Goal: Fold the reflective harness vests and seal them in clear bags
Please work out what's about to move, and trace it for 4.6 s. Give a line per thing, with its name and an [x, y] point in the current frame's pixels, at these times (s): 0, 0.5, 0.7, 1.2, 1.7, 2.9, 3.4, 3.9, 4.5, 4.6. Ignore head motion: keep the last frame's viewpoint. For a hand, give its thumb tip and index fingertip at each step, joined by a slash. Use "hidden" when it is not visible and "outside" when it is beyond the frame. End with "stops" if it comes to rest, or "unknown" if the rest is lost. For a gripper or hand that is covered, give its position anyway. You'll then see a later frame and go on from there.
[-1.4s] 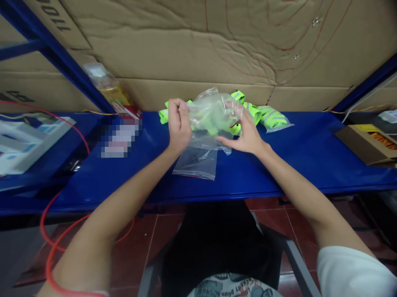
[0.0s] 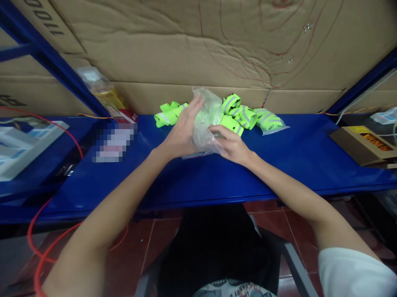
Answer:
neon reflective harness vest: [269, 120] [269, 120] [269, 120] [269, 115] hidden [210, 121] [210, 119] [207, 119] stops
clear plastic zip bag: [208, 125] [168, 98] [181, 98] [210, 107] [209, 107] [221, 103] stops
clear plastic zip bag: [205, 99] [137, 81] [153, 85] [174, 85] [152, 108] stops
clear plastic zip bag: [272, 122] [272, 122] [272, 122] [271, 115] hidden [208, 110] [208, 109] [207, 111] stops
left hand: [214, 149]/[207, 106] [186, 108]/[162, 86] [198, 111]/[173, 86] [218, 116]/[196, 89] [208, 115]/[207, 104] [217, 144]/[216, 147] [220, 138]/[218, 141] [219, 141]/[215, 141] [218, 141]/[215, 144] [214, 141]/[212, 143]
right hand: [212, 145]/[203, 145] [243, 108]/[247, 92] [265, 103]/[270, 99] [270, 111]/[275, 107] unknown

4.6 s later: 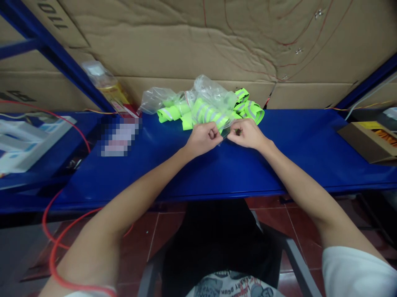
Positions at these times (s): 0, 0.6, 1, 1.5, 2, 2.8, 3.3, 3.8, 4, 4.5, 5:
neon reflective harness vest: [209, 114] [214, 114] [217, 121] [238, 101] [258, 101] [255, 112] stops
clear plastic zip bag: [225, 97] [225, 97] [225, 97] hidden hidden [199, 95] [199, 105] [219, 96] [230, 86] [287, 106] [299, 119]
clear plastic zip bag: [158, 100] [158, 100] [158, 100] [158, 100] [158, 100] [158, 100] [158, 100] [158, 100] [158, 100] [162, 100] [185, 82]
clear plastic zip bag: [210, 106] [214, 107] [214, 111] [194, 103] [216, 120] [211, 130] [209, 128] [216, 115] [224, 101] [292, 111] [324, 117]
left hand: [218, 136]/[215, 138] [221, 126]/[218, 132] [201, 112]/[200, 112] [172, 92]/[172, 100] [200, 109]/[196, 111] [210, 118]/[207, 110] [211, 127]/[199, 111] [220, 121]/[219, 110] [224, 126]/[221, 110] [173, 96]/[169, 102] [204, 118]/[204, 100]
right hand: [231, 134]/[237, 137] [219, 126]/[232, 131] [217, 128]/[234, 135] [251, 102]/[249, 100] [260, 94]/[268, 115] [211, 155]/[209, 110] [209, 146]/[213, 104] [210, 138]/[216, 106] [227, 122]/[229, 100] [272, 128]/[294, 98] [267, 100]/[287, 71]

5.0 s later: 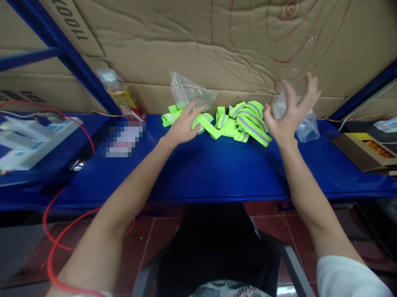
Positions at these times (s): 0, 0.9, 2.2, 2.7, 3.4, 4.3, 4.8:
neon reflective harness vest with black buckle: [203, 123] [212, 133] [205, 138] [211, 139] [214, 129] [221, 150] [236, 166]
clear plastic zip bag: [191, 92] [196, 108] stops
left hand: [206, 124]/[206, 107] [208, 123]/[209, 122] [170, 91]/[198, 111] [192, 106]/[193, 130] [207, 117]/[207, 123] [209, 152]/[203, 144] unknown
right hand: [265, 109]/[282, 85] [217, 147]/[214, 123] outside/[267, 20] [199, 157]/[193, 137] [218, 122]/[220, 119] [222, 145]/[237, 141] unknown

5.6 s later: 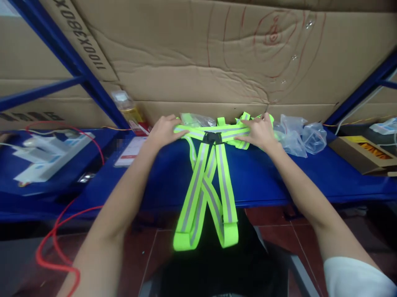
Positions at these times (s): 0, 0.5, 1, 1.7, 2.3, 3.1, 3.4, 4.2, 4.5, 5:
neon reflective harness vest with black buckle: [210, 169] [207, 164] [203, 160] [211, 162] [220, 160] [216, 171] [222, 171] [220, 178] stops
left hand: [188, 132]/[184, 127] [190, 125]/[178, 122] [189, 116]/[178, 115] unknown
right hand: [237, 135]/[242, 123] [235, 132]/[243, 135] [230, 139]/[243, 141] [248, 122]/[253, 124] [261, 112]/[262, 119] [244, 131]/[240, 130] [234, 136]/[235, 126] [237, 125]/[238, 138] [229, 140]/[228, 148] [222, 142]/[221, 141]

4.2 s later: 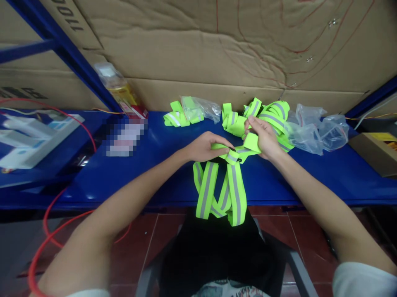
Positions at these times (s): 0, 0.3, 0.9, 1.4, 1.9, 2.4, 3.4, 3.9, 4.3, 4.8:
left hand: [230, 151]/[233, 150] [229, 153]/[227, 148] [231, 147]/[224, 152] [222, 135]/[218, 142] [222, 139]/[216, 145] [226, 144]/[215, 148] [221, 145]/[224, 139] [224, 147]/[222, 144] [224, 148]/[220, 147] [226, 152]/[222, 146]
right hand: [249, 114]/[247, 129] [238, 132]/[235, 141] [229, 133]/[227, 132] [231, 141]/[229, 124] unknown

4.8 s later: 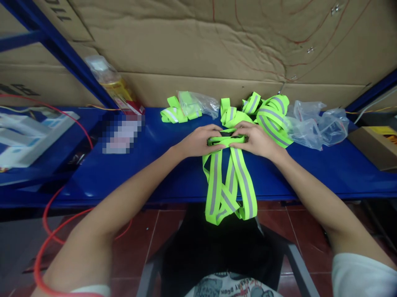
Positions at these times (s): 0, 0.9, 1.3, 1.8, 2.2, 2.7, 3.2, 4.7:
neon reflective harness vest with black buckle: [228, 171] [227, 172] [227, 172] [226, 171] [225, 170] [224, 172] [222, 173] [231, 163]
left hand: [225, 147]/[221, 142] [221, 140]/[223, 132] [219, 139]/[226, 128] [218, 139]/[229, 126] [217, 141]/[225, 128] [220, 143]/[216, 139] [215, 146]/[215, 135] [220, 148]/[220, 133]
right hand: [230, 144]/[230, 139] [228, 146]/[227, 138] [228, 140]/[237, 141] [229, 140]/[229, 133] [229, 139]/[227, 131] [229, 145]/[230, 142] [225, 148]/[232, 138] [233, 147]/[235, 138]

